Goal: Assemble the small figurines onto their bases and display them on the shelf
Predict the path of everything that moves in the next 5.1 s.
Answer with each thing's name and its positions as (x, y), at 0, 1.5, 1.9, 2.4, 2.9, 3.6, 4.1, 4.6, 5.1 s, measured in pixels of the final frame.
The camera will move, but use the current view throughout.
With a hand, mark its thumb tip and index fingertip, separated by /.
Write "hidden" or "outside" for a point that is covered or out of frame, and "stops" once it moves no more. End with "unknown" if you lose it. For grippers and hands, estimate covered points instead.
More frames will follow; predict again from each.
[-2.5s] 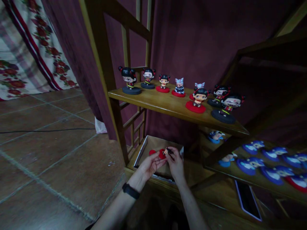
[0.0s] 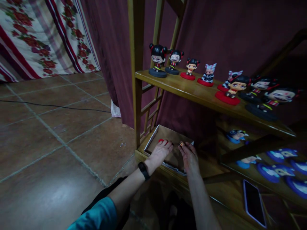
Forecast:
black-haired child figurine: (182, 145) (182, 145) (176, 145) (174, 145) (174, 146) (173, 147) (175, 145) (173, 145) (171, 145)
left hand: (170, 150)/(174, 149) (172, 152)/(172, 150) (169, 144)/(171, 145) (169, 143)/(170, 144) (170, 143)/(170, 145) (169, 145)/(169, 147) (170, 145)/(170, 146) (170, 146)/(168, 147) (169, 145)/(166, 146)
right hand: (184, 146)/(187, 144) (184, 147)/(187, 143) (177, 146)/(179, 142) (176, 147)/(177, 143) (175, 147)/(176, 143) (174, 149)/(174, 144) (175, 146)/(176, 142) (173, 148)/(173, 142) (170, 148)/(171, 141)

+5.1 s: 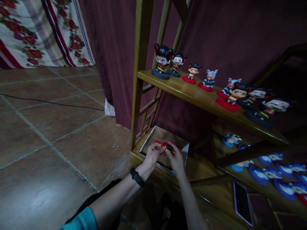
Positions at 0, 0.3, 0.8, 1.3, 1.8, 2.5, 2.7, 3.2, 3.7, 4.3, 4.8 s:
black-haired child figurine: (168, 147) (168, 146) (170, 146) (173, 149) (178, 156) (186, 165) (184, 151) (211, 63) (204, 79) stops
round red base: (164, 146) (164, 147) (166, 147) (168, 152) (174, 160) (178, 167) (178, 157) (200, 83) (197, 90) stops
left hand: (166, 147)/(162, 148) (168, 148)/(164, 149) (170, 154)/(169, 144) (170, 158)/(176, 148) (175, 170)/(190, 160) (184, 182)/(197, 163) (188, 169)/(189, 134) (227, 90)/(211, 38) (216, 95)/(205, 67) (198, 119)/(201, 95) (159, 145)/(161, 140)
right hand: (167, 151)/(168, 143) (169, 149)/(170, 143) (171, 150)/(172, 146) (172, 154)/(174, 149) (180, 163)/(180, 150) (191, 172)/(187, 158) (192, 169)/(184, 156) (190, 164)/(185, 154) (191, 162)/(187, 154) (181, 154)/(182, 151) (172, 147)/(171, 144)

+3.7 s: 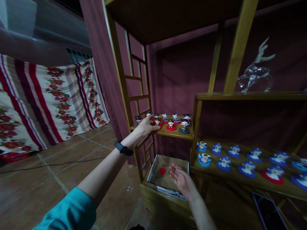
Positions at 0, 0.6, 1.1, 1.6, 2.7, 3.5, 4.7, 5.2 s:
small round red base: (163, 171) (163, 171) (164, 170) (164, 172) (168, 168) (168, 168) stops
left hand: (161, 128)/(157, 117) (152, 140)/(150, 132) (164, 171)/(165, 166) (166, 172)/(166, 170) (166, 166)/(167, 166) (166, 166)/(166, 166) (167, 168)/(167, 169) (167, 168)/(167, 170)
right hand: (177, 171)/(175, 166) (177, 171)/(178, 168) (175, 170)/(174, 167) (171, 174)/(169, 171) (175, 165)/(175, 167) (175, 168)/(175, 169) unknown

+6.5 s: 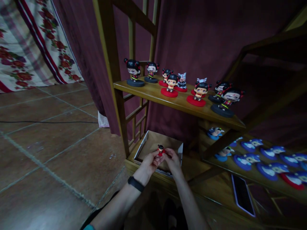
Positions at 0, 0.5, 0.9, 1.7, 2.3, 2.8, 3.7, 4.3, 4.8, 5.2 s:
small black-haired figurine: (161, 149) (162, 151) (165, 151) (171, 150) (171, 153) (172, 154) (174, 158) (173, 159) (172, 158) (172, 157)
small round red base: (161, 155) (162, 156) (161, 151) (166, 148) (166, 150) (166, 151) stops
left hand: (160, 152)/(161, 152) (163, 153)/(161, 152) (164, 152)/(161, 149) (166, 158)/(170, 148) (168, 161)/(170, 153) (168, 162)/(170, 156) (166, 166)/(170, 160) (165, 166)/(170, 161) (164, 164)/(168, 160) (164, 163)/(168, 159)
right hand: (164, 154)/(165, 149) (164, 154)/(164, 152) (166, 153)/(165, 151) (171, 154)/(172, 151) unknown

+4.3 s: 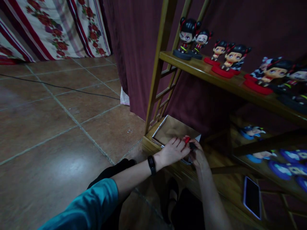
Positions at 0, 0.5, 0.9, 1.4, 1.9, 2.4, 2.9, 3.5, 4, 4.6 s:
small black-haired figurine: (192, 146) (192, 145) (191, 143) (184, 139) (182, 139) stops
small round red base: (187, 139) (186, 138) (185, 138) (182, 144) (180, 143) (179, 143) (178, 143) (179, 143) (178, 142) (181, 143)
left hand: (184, 150)/(189, 146) (183, 148)/(187, 145) (183, 147)/(186, 144) (183, 141)/(183, 140) (182, 140)/(179, 137) (183, 140)/(181, 138) (182, 140)/(180, 138) (182, 141)/(180, 139) (180, 141)/(178, 139) (182, 140)/(179, 137)
right hand: (188, 146)/(191, 143) (187, 146)/(190, 141) (187, 145)/(190, 140) (185, 142)/(185, 140) (183, 142)/(184, 142) (183, 141)/(184, 141) (182, 142)/(183, 141) (182, 142)/(182, 141) (181, 143)/(181, 140) (184, 141)/(183, 139)

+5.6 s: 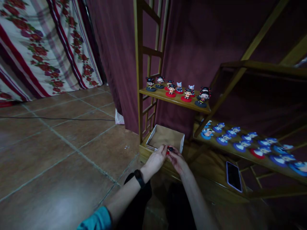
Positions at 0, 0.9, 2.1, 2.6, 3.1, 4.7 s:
small black-haired figurine: (170, 149) (170, 163) (167, 156) (167, 158) (167, 160) (161, 81)
small round red base: (167, 153) (166, 159) (166, 162) (165, 163) (163, 163) (160, 91)
left hand: (167, 157)/(170, 148) (164, 167)/(169, 159) (167, 160)/(166, 157) (167, 161)/(165, 159) (169, 167)/(167, 163) (160, 91)/(160, 87)
right hand: (170, 154)/(171, 149) (168, 166)/(171, 158) (167, 161)/(168, 159) (167, 162)/(168, 160) (168, 166)/(169, 164) (183, 164)/(179, 160)

